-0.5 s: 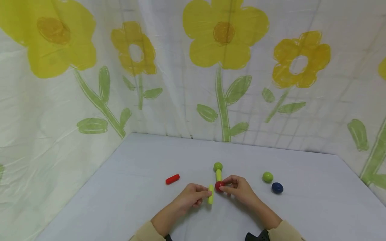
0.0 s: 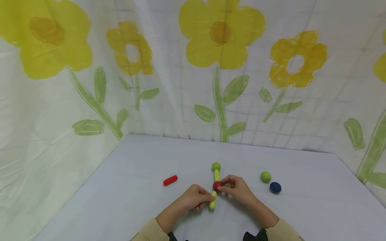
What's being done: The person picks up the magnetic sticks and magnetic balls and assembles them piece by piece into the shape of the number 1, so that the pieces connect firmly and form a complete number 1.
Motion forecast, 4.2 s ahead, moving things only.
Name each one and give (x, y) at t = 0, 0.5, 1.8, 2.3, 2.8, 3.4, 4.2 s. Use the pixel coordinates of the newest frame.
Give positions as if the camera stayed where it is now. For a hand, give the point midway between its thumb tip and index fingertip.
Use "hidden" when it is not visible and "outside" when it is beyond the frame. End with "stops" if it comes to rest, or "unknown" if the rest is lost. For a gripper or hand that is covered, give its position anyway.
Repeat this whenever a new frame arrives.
right hand: (216, 186) (216, 186) (218, 186) (217, 186) (217, 186) (230, 177) (258, 175)

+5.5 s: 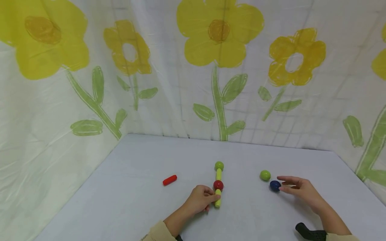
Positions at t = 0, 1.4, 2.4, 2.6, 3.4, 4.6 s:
blue magnetic ball: (275, 186) (275, 186) (272, 189) (270, 189) (248, 196) (230, 205)
right hand: (276, 182) (275, 185) (272, 189) (269, 189) (248, 196) (228, 205)

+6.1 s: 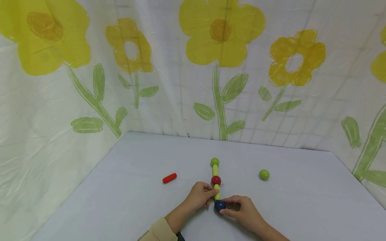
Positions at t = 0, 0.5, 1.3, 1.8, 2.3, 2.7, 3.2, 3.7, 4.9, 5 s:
left hand: (216, 193) (216, 193) (216, 192) (215, 192) (207, 188) (195, 184) (177, 177) (170, 175) (168, 178) (168, 179)

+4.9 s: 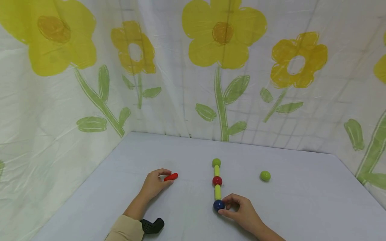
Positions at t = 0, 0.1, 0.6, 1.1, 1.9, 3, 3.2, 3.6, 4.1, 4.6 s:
red magnetic stick: (171, 177) (171, 177) (171, 177) (170, 177) (169, 175) (168, 178) (169, 178) (169, 178) (176, 175) (183, 179)
left hand: (170, 178) (170, 178) (169, 178) (169, 177) (168, 176) (167, 179) (167, 179) (168, 179) (174, 177) (181, 180)

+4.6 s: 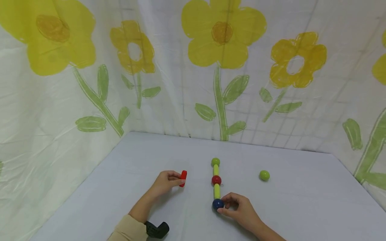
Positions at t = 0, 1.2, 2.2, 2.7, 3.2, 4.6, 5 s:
joined green ball, yellow stick and red ball: (216, 171) (214, 163) (214, 158) stops
yellow magnetic stick: (217, 191) (215, 182) (214, 176) stops
blue magnetic ball: (218, 204) (216, 194) (214, 187) stops
red magnetic stick: (183, 179) (196, 190) (205, 196) (207, 199) (209, 198) (214, 200) (213, 200)
left hand: (181, 180) (196, 191) (204, 197) (206, 200) (208, 199) (212, 201) (212, 201)
right hand: (217, 205) (215, 195) (213, 189) stops

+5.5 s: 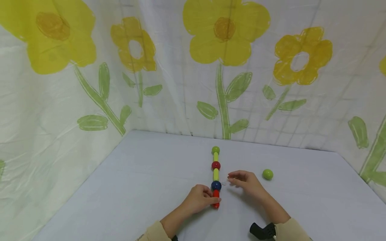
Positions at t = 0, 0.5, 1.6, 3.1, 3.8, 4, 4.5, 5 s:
green magnetic ball: (268, 174) (268, 174) (268, 174) (266, 174) (260, 181) (259, 182) (256, 185) (248, 193)
right hand: (226, 177) (243, 167) (265, 165) (264, 173) (258, 181) (258, 181) (255, 185) (247, 193)

